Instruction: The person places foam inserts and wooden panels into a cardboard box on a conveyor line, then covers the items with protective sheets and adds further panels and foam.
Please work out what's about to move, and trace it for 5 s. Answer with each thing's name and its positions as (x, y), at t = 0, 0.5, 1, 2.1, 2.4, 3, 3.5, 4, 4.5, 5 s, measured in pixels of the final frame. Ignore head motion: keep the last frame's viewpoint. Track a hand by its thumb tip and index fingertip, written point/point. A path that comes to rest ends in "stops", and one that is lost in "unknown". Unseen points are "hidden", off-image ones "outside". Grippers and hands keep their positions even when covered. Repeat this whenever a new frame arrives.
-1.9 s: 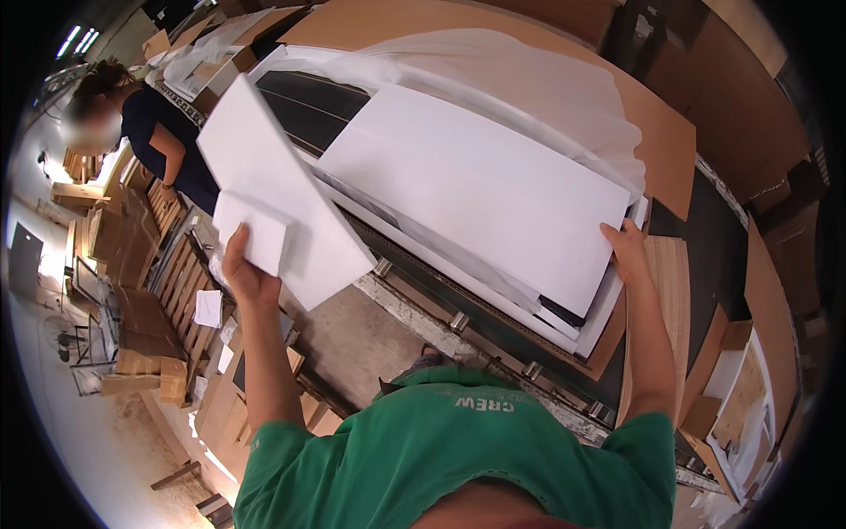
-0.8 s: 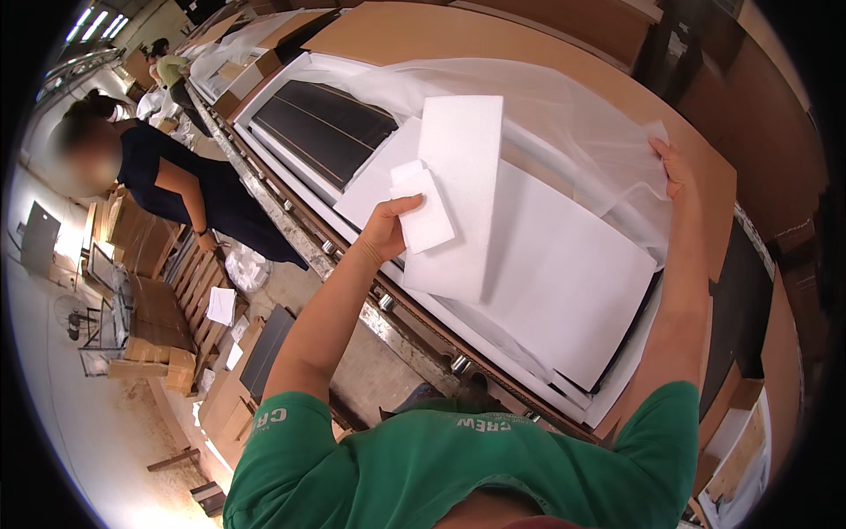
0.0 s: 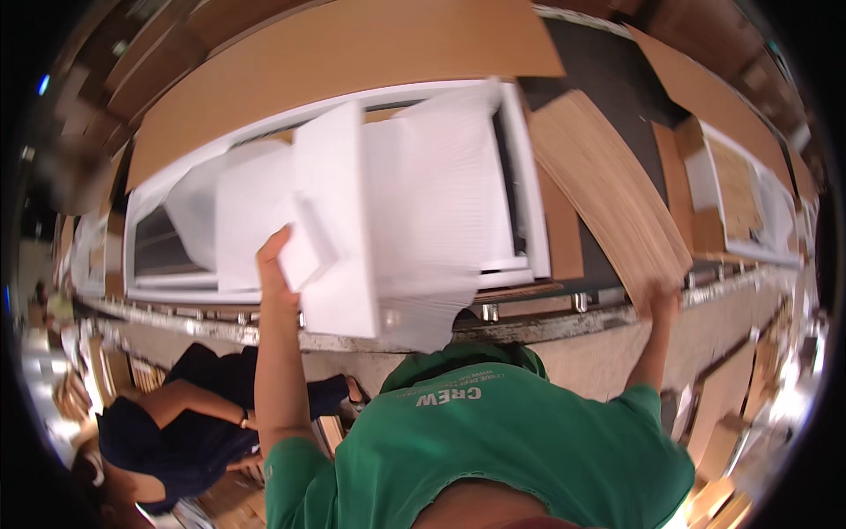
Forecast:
long white foam slab: (336, 218) (320, 216) (420, 252) (633, 278) (731, 321) (815, 296) hidden (763, 197) stops
small white foam block: (304, 246) (304, 248) (381, 274) (574, 307) (706, 326) (761, 203) (784, 260) (777, 228) stops
narrow white foam block: hidden hidden (374, 225) (587, 265) (723, 300) (778, 184) hidden hidden hidden hidden
long wood-grain panel: (611, 192) (625, 195) (672, 82) (399, 167) stops
translucent foam wrap sheet: (773, 212) (773, 212) (773, 212) (773, 212) (773, 212) (773, 212) (766, 264) (763, 249) (755, 258) (755, 258)
left hand: (286, 228)/(309, 216) (279, 238)/(304, 211) (382, 277)/(391, 229) (591, 308)/(587, 274) (720, 328)/(719, 303) (779, 196)/(774, 189) (790, 265)/(786, 261) (789, 230)/(780, 223) (778, 252)/(771, 242) (783, 237)/(777, 233)
right hand: (657, 279)/(675, 282) (682, 281)/(674, 282) (765, 253)/(757, 235) (675, 328)/(652, 319) (717, 369)/(717, 352) (813, 320)/(810, 315) unknown

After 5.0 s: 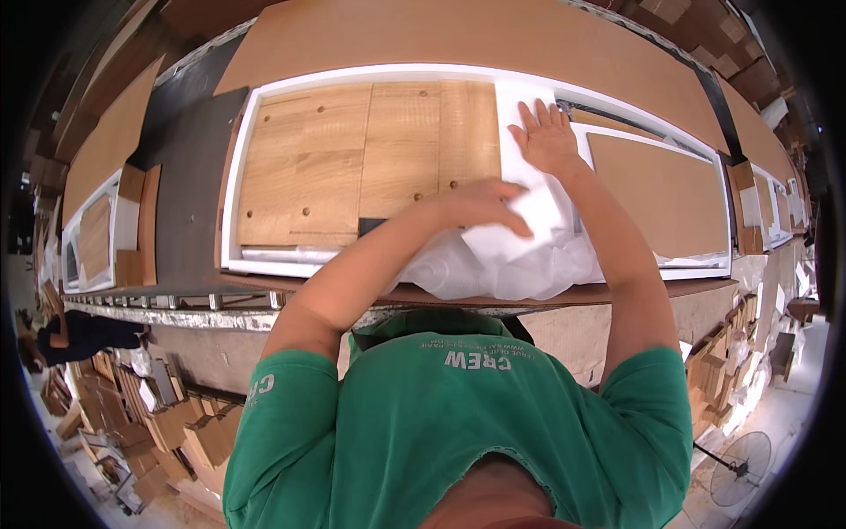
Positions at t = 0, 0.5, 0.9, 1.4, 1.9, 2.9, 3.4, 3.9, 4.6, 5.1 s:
small white foam block: (518, 222) (420, 183) (440, 194) (431, 210) (468, 217) (466, 208) (472, 212) hidden hidden hidden
narrow white foam block: hidden (382, 178) (407, 193) (405, 189) (399, 227) (410, 230) hidden hidden hidden hidden
translucent foam wrap sheet: (496, 264) (496, 264) (496, 264) (496, 264) (496, 264) (496, 264) (459, 241) (454, 203) (430, 135) (430, 135)
left hand: (528, 235)/(528, 222) (411, 177)/(398, 155) (427, 197)/(428, 165) (421, 209)/(411, 181) (378, 211)/(381, 201) (416, 234)/(441, 211) (419, 232)/(445, 208) (430, 228)/(450, 202) (384, 329)/(370, 293) (570, 356)/(574, 337)
right hand: (514, 129)/(525, 104) (475, 195)/(479, 164) (463, 207)/(456, 187) (442, 222)/(456, 181) (483, 251)/(476, 197) (484, 243)/(476, 214) (605, 219)/(627, 205) (587, 227)/(602, 216) (509, 419)/(509, 421) (564, 430)/(558, 430)

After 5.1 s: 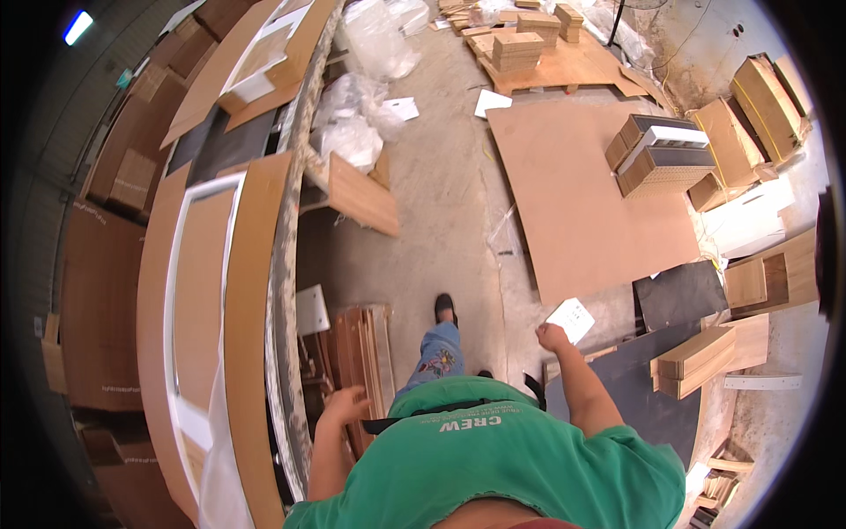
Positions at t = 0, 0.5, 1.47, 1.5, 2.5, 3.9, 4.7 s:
small drilled wooden panel: hidden hidden hidden hidden (505, 39) (489, 60) (486, 50)
left hand: (369, 403)/(359, 389) (415, 178)/(413, 172) (390, 105)/(387, 111) (392, 94)/(389, 99) (457, 25)/(457, 26) (467, 34)/(465, 39) (472, 41)/(473, 30)
right hand: (535, 330)/(538, 332) (566, 292)/(570, 298) (483, 69)/(486, 75) (480, 68)/(484, 75) (494, 39)/(502, 44) (479, 60)/(475, 67) (480, 49)/(478, 59)

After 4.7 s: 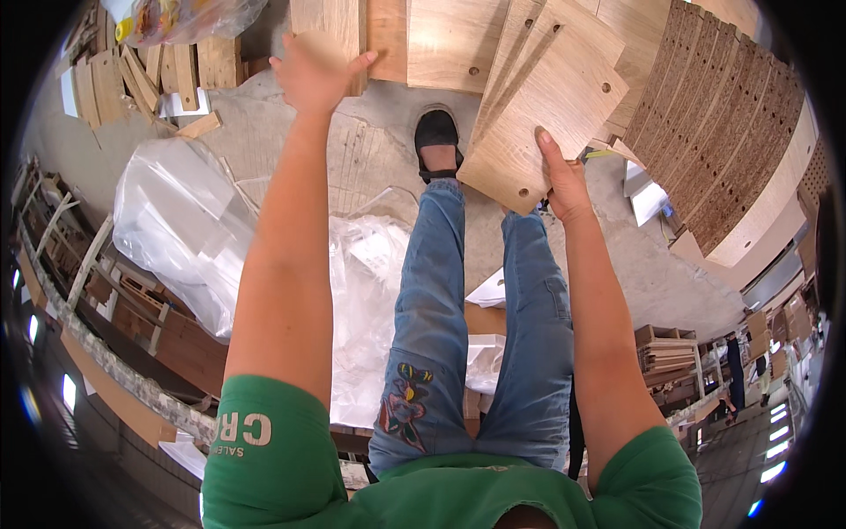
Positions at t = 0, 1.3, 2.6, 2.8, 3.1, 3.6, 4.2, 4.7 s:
small drilled wooden panel: (545, 116) hidden outside outside (656, 506) (676, 483) (734, 425) (737, 414)
small drilled wooden panel: (525, 79) hidden (662, 517) (662, 498) (682, 479) (688, 463) hidden hidden
narrow wooden slat: (324, 33) outside outside (636, 526) (665, 497) (685, 472) (741, 423) (742, 409)
left hand: (371, 60)/(290, 33) (581, 506)/(577, 449) outside/(628, 511) (620, 523)/(638, 496) (656, 489)/(663, 469) (679, 465)/(681, 452) (737, 425)/(739, 410) (740, 408)/(741, 400)
right hand: (543, 133)/(538, 130) (645, 473)/(661, 407) outside/(607, 516) (604, 527)/(616, 499) (644, 497)/(646, 483) (672, 470)/(663, 468) (706, 426)/(708, 417) (710, 406)/(709, 400)

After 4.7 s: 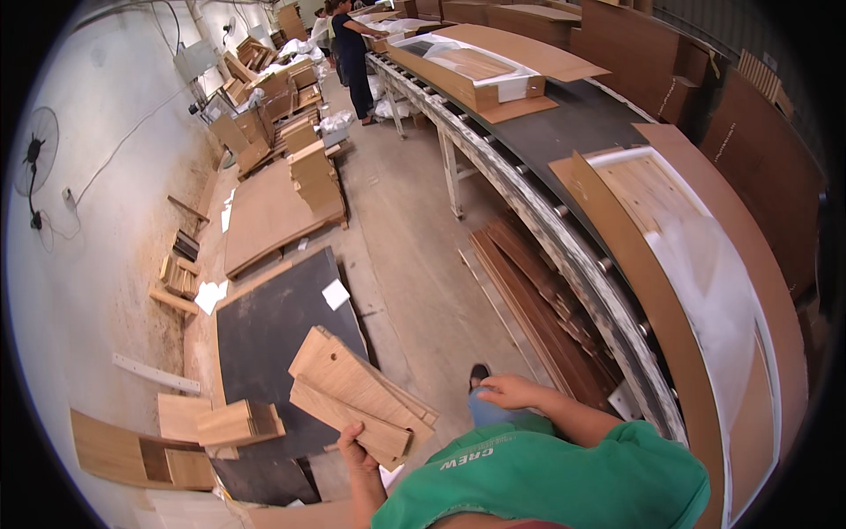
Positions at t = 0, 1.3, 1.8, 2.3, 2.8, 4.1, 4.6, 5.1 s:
small drilled wooden panel: (357, 386) (352, 102) (390, 53) (431, 46) (430, 55) (456, 65) stops
small drilled wooden panel: hidden (345, 73) (388, 25) (405, 35) (419, 44) (429, 44) stops
narrow wooden slat: (348, 421) (340, 100) (376, 44) (416, 36) (421, 44) (447, 52) (443, 49) (454, 56)
left hand: (358, 426)/(358, 403) (342, 102)/(349, 104) (375, 44)/(383, 49) (413, 33)/(421, 37) (419, 42)/(423, 42) (438, 49)/(438, 50) (436, 50)/(439, 50) (440, 52)/(444, 48)
right hand: (479, 397)/(478, 387) (368, 90)/(370, 95) (389, 43)/(392, 46) (420, 39)/(423, 44) (424, 45)/(426, 51) (455, 54)/(460, 58) (440, 44)/(450, 52) (449, 55)/(460, 57)

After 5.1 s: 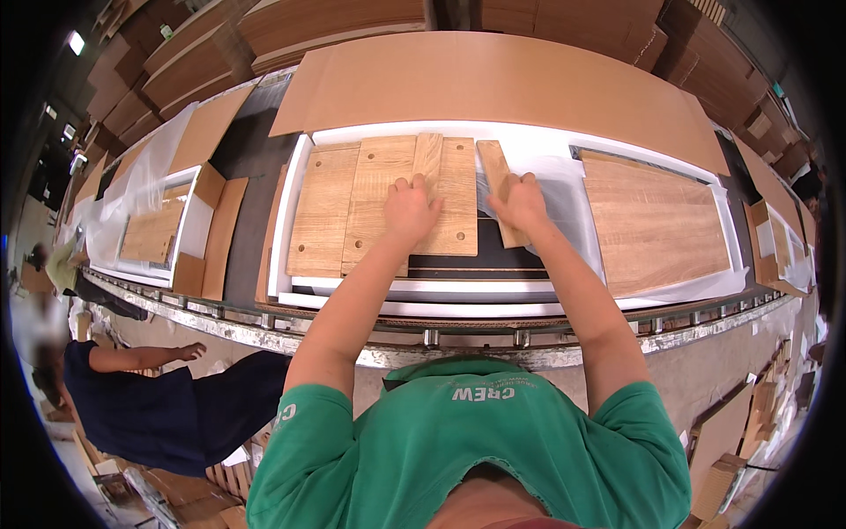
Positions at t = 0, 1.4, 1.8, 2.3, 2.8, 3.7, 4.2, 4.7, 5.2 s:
small drilled wooden panel: (449, 198) (455, 193) (453, 193) (467, 186) (467, 186) (467, 186) hidden hidden hidden
small drilled wooden panel: (378, 205) (378, 205) (378, 205) (388, 199) (393, 203) (450, 188) hidden hidden hidden
narrow wooden slat: (502, 193) (512, 189) (505, 201) (538, 187) (533, 191) (530, 189) hidden hidden hidden
narrow wooden slat: (424, 172) (499, 188) (494, 196) (507, 189) (507, 189) (507, 189) hidden hidden hidden
left hand: (444, 203)/(420, 178) (461, 258)/(459, 222) (478, 256)/(478, 220) (434, 292)/(443, 248) (403, 278)/(412, 233) (485, 234)/(500, 210) (534, 162)/(526, 153) (772, 343)/(775, 341) (776, 344)/(775, 344)
right hand: (490, 199)/(513, 186) (497, 181)/(517, 155) (486, 199)/(507, 168) (519, 177)/(537, 166) (514, 195)/(524, 173) (630, 394)/(639, 384) (633, 447)/(633, 445) (634, 496)/(627, 499) (694, 444)/(690, 447)

